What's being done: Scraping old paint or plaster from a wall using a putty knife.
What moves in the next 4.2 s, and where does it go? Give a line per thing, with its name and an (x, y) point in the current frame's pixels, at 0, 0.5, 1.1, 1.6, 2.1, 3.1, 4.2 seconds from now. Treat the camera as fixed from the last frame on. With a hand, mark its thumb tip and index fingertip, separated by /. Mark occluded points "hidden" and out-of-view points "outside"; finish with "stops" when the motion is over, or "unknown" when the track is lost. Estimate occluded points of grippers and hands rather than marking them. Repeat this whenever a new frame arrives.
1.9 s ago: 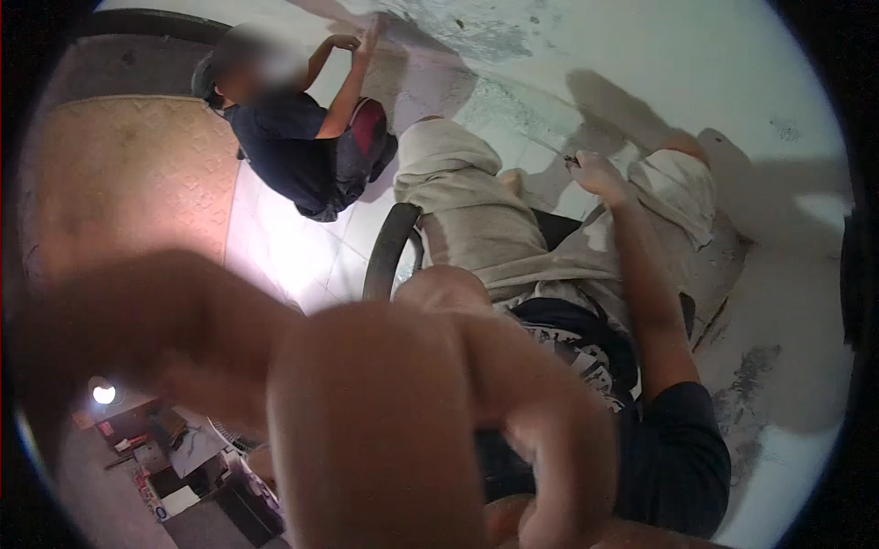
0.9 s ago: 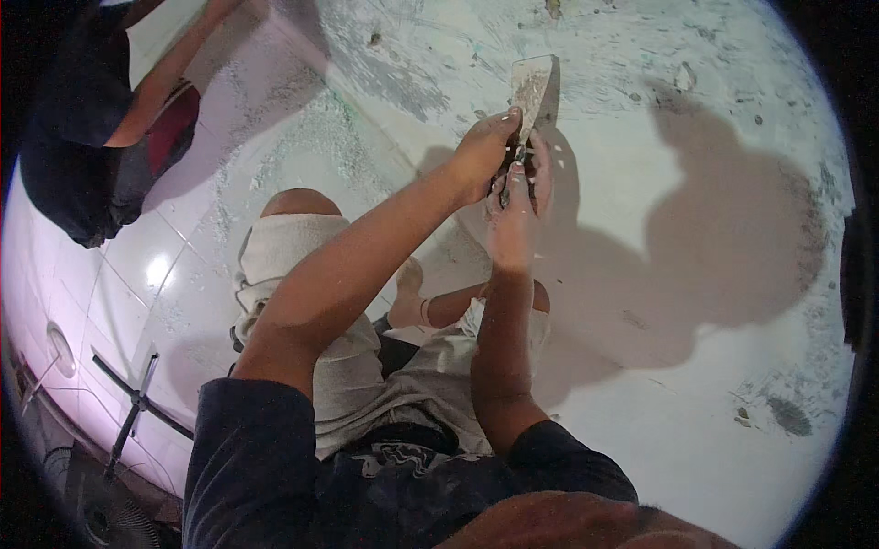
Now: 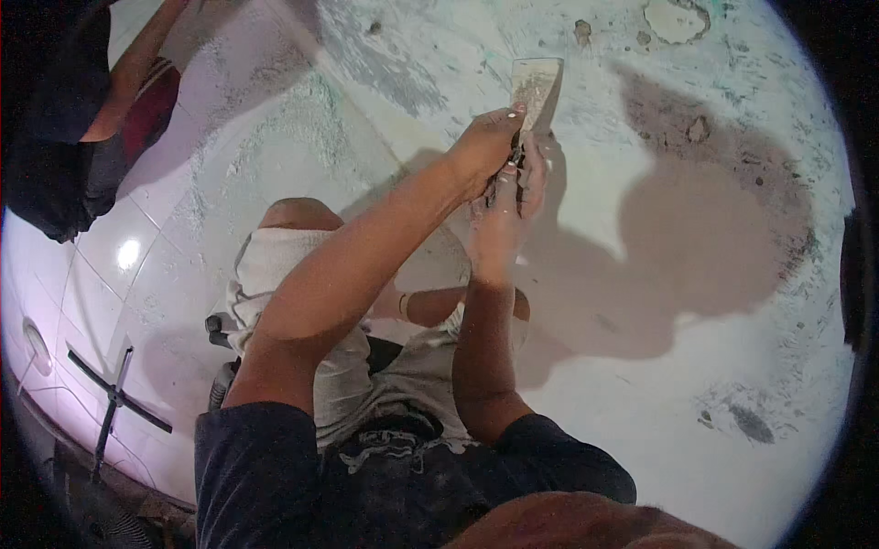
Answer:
metal putty knife with dark handle: (526, 121) (528, 124) (514, 83) (516, 91) (518, 93) (517, 100) (504, 93)
left hand: (521, 107)/(536, 126) (518, 107)/(536, 137) (511, 86)/(532, 110) (516, 85)/(533, 116) (519, 87)/(539, 116) (505, 84)/(523, 117) (490, 73)/(512, 107)
right hand: (512, 160)/(525, 131) (512, 168)/(524, 138) (514, 146)/(523, 117) (509, 162)/(519, 133) (507, 143)/(513, 114) (500, 154)/(510, 123) (494, 135)/(502, 105)

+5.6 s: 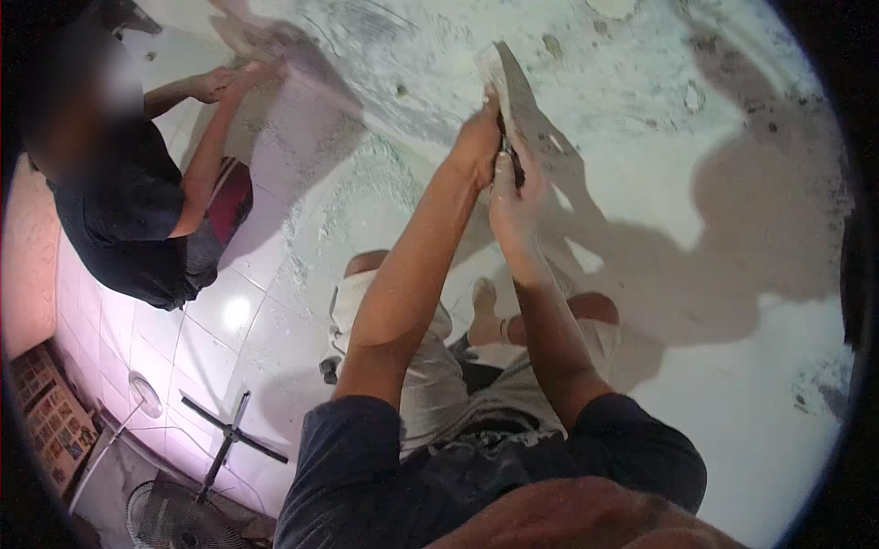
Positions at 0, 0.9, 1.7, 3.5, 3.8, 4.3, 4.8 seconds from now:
metal putty knife with dark handle: (500, 110) (502, 116) (534, 154) (528, 121) (534, 122) (523, 110) (503, 100)
left hand: (498, 106)/(530, 132) (480, 100)/(504, 117) (526, 129)/(540, 159) (520, 106)/(548, 131) (523, 110)/(548, 136) (518, 103)/(544, 128) (503, 99)/(533, 119)
right hand: (510, 159)/(511, 129) (496, 156)/(497, 126) (527, 204)/(533, 175) (513, 168)/(521, 133) (524, 172)/(534, 140) (521, 167)/(531, 137) (507, 153)/(512, 121)

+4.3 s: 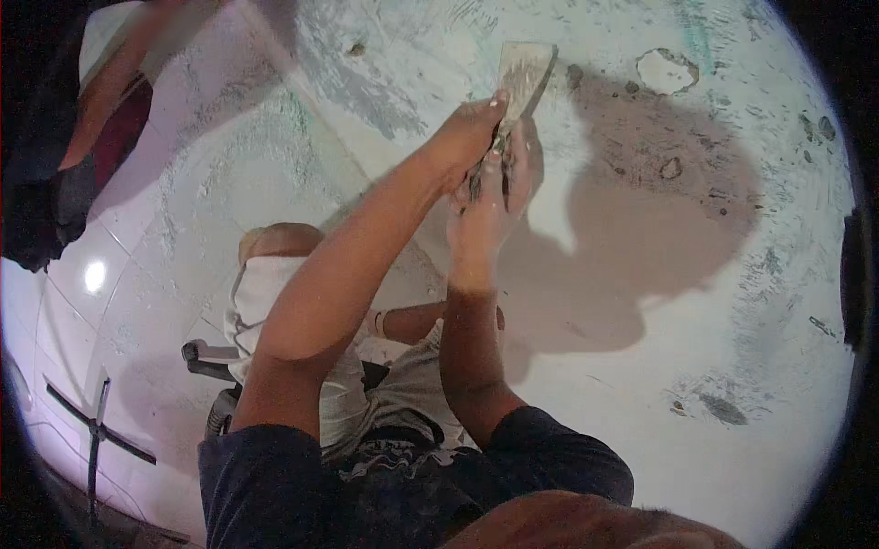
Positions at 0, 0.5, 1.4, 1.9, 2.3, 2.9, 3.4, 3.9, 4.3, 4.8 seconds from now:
metal putty knife with dark handle: (512, 104) (490, 86) (499, 102) (497, 99) (475, 68) (477, 84) (506, 141) (498, 133) (500, 136) (500, 141)
left hand: (507, 96)/(517, 128) (488, 85)/(503, 114) (492, 89)/(506, 123) (484, 84)/(501, 117) (478, 84)/(481, 108) (478, 72)/(483, 101) (501, 129)/(500, 161) (525, 137)/(487, 140) (530, 134)/(491, 144) (529, 139)/(486, 147)
right hand: (496, 159)/(510, 132) (480, 139)/(492, 110) (476, 150)/(490, 122) (473, 144)/(487, 114) (470, 122)/(485, 90) (471, 134)/(482, 103) (490, 188)/(507, 160) (476, 191)/(499, 167) (482, 198)/(503, 172) (467, 201)/(484, 179)

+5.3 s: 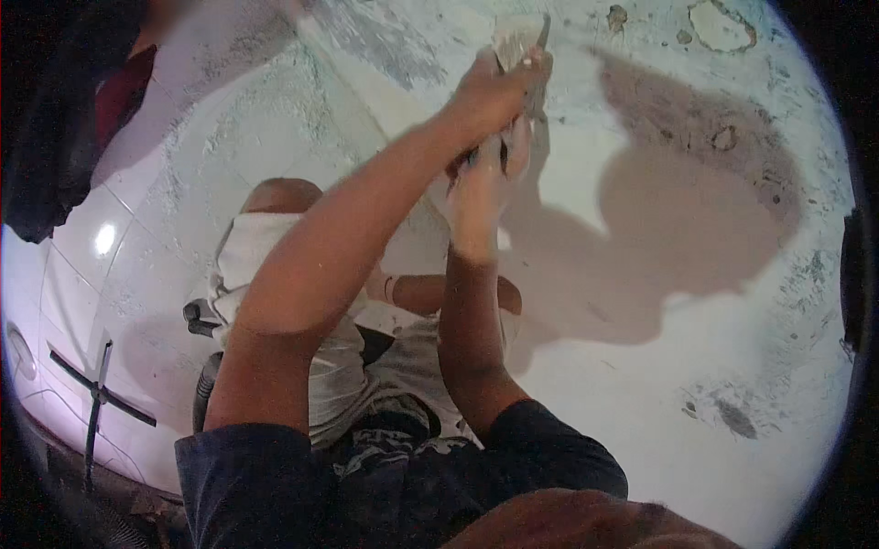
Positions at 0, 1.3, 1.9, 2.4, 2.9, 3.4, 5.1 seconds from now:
metal putty knife with dark handle: (511, 58) (532, 87) (531, 82) (526, 70) (522, 43) (532, 44) outside
left hand: (546, 67)/(511, 81) (555, 89)/(515, 101) (555, 84)/(513, 88) (556, 64)/(505, 68) (558, 42)/(520, 64) (555, 34)/(528, 53) (559, 25)/(537, 35)
right hand: (490, 135)/(500, 117) (498, 146)/(503, 122) (500, 149)/(515, 127) (488, 138)/(515, 112) (504, 125)/(516, 104) (507, 101)/(510, 80) (517, 97)/(526, 76)

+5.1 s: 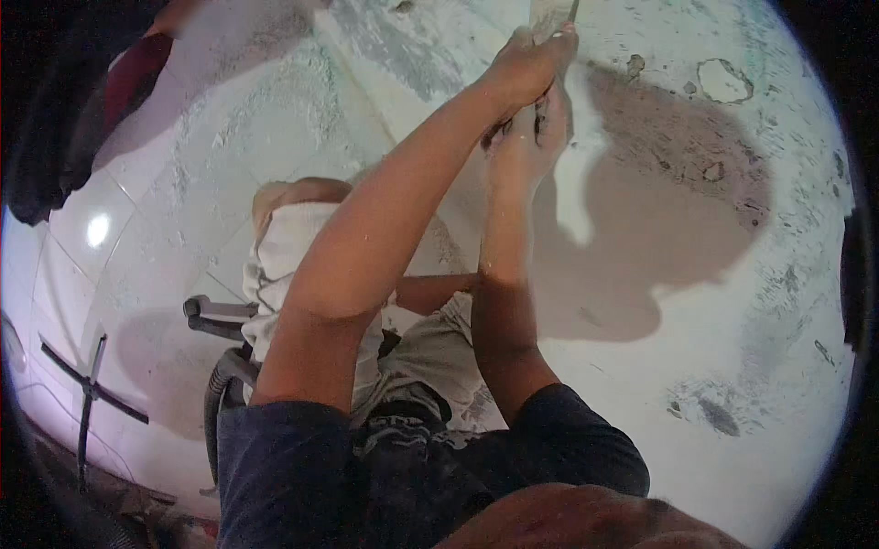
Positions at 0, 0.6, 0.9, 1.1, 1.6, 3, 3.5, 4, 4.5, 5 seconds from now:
metal putty knife with dark handle: (545, 30) (551, 62) (549, 63) (555, 61) (561, 48) (407, 222) (404, 217) (420, 242) (432, 302) (450, 325)
left hand: (579, 64)/(555, 67) (574, 65)/(542, 75) (576, 63)/(544, 77) (583, 69)/(547, 79) (582, 55)/(547, 66) (367, 210)/(354, 188) (389, 228)/(379, 216) (402, 257)/(409, 245) (435, 312)/(430, 292) (449, 331)/(444, 320)
right hand: (538, 125)/(546, 107) (534, 130)/(542, 109) (533, 126)/(541, 105) (537, 125)/(547, 105) (553, 131)/(565, 117) (374, 222)/(376, 204) (403, 234)/(410, 221) (423, 269)/(426, 259) (427, 303)/(434, 297) (441, 335)/(449, 329)

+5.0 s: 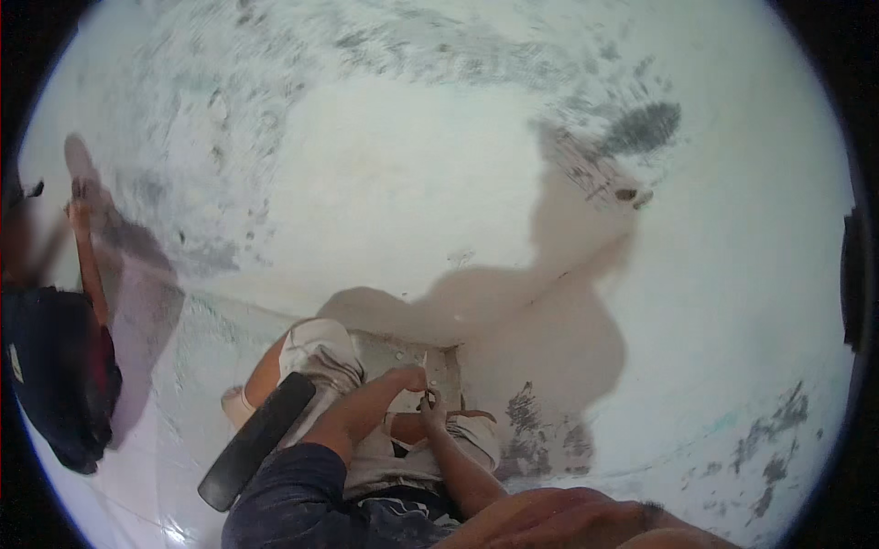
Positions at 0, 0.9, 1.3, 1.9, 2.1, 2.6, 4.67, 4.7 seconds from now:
metal putty knife with dark handle: (427, 384) (376, 311) (344, 261) (242, 194) (237, 195) (237, 195) (219, 190) (214, 193)
left hand: (427, 389)/(419, 386) (412, 331)/(402, 313) (326, 238)/(300, 246) (231, 184)/(247, 176) (230, 188)/(244, 181) (225, 187)/(240, 184) stops
right hand: (426, 397)/(431, 389) (357, 392)/(356, 376) (342, 283)/(346, 263) (246, 210)/(241, 189) (241, 213)/(238, 194) (241, 218)/(240, 202) (229, 212)/(229, 196) (226, 215)/(226, 199)

